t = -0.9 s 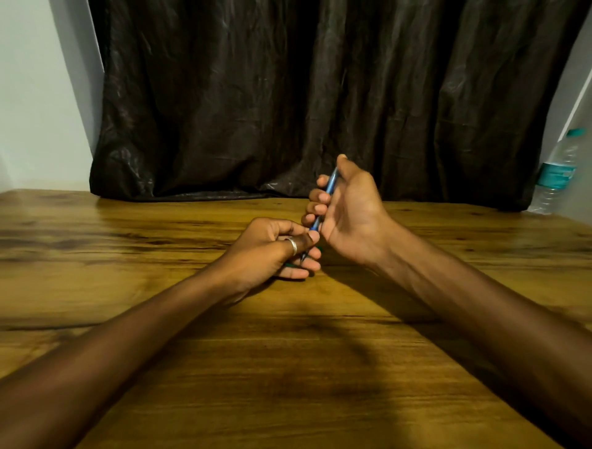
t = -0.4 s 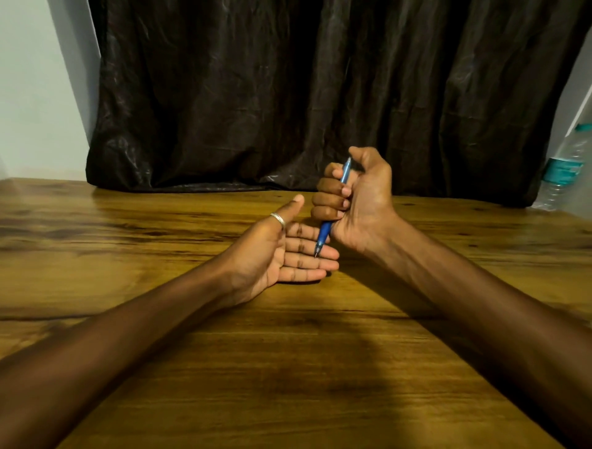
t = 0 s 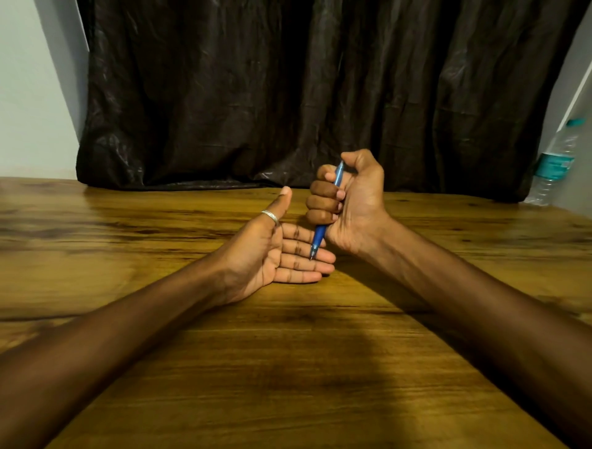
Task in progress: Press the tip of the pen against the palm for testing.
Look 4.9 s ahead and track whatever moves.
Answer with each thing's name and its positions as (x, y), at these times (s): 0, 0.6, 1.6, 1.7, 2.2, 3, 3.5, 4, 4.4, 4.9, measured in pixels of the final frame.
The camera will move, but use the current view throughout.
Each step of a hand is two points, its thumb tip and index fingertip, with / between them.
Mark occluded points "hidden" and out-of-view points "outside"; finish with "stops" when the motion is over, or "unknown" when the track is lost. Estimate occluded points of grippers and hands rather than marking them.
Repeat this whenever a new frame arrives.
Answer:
left hand: (289, 189)/(325, 246) (294, 191)/(326, 248) (297, 193)/(328, 247) (298, 193)/(329, 247) (298, 193)/(329, 248) (300, 196)/(331, 250) (320, 222)/(335, 246) (316, 288)/(333, 239) (317, 278)/(332, 239) (319, 269)/(331, 245)

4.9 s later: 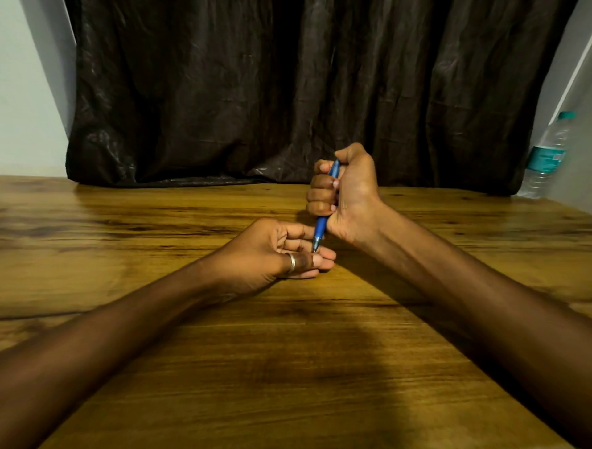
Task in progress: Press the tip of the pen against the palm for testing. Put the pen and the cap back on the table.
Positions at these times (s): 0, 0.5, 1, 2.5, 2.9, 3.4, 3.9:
blue click pen: (325, 206) (324, 205) (319, 208) (324, 240) (319, 246) stops
left hand: (313, 264)/(324, 240) (313, 264)/(327, 241) (316, 226)/(321, 232) (307, 234)/(297, 236) (302, 236)/(298, 240) (294, 220)/(288, 241) (302, 279)/(276, 239)
right hand: (335, 157)/(327, 171) (335, 152)/(326, 171) (329, 154)/(320, 172) (315, 231)/(325, 235) (310, 238)/(319, 240) (304, 207)/(323, 230) (308, 274)/(339, 255)

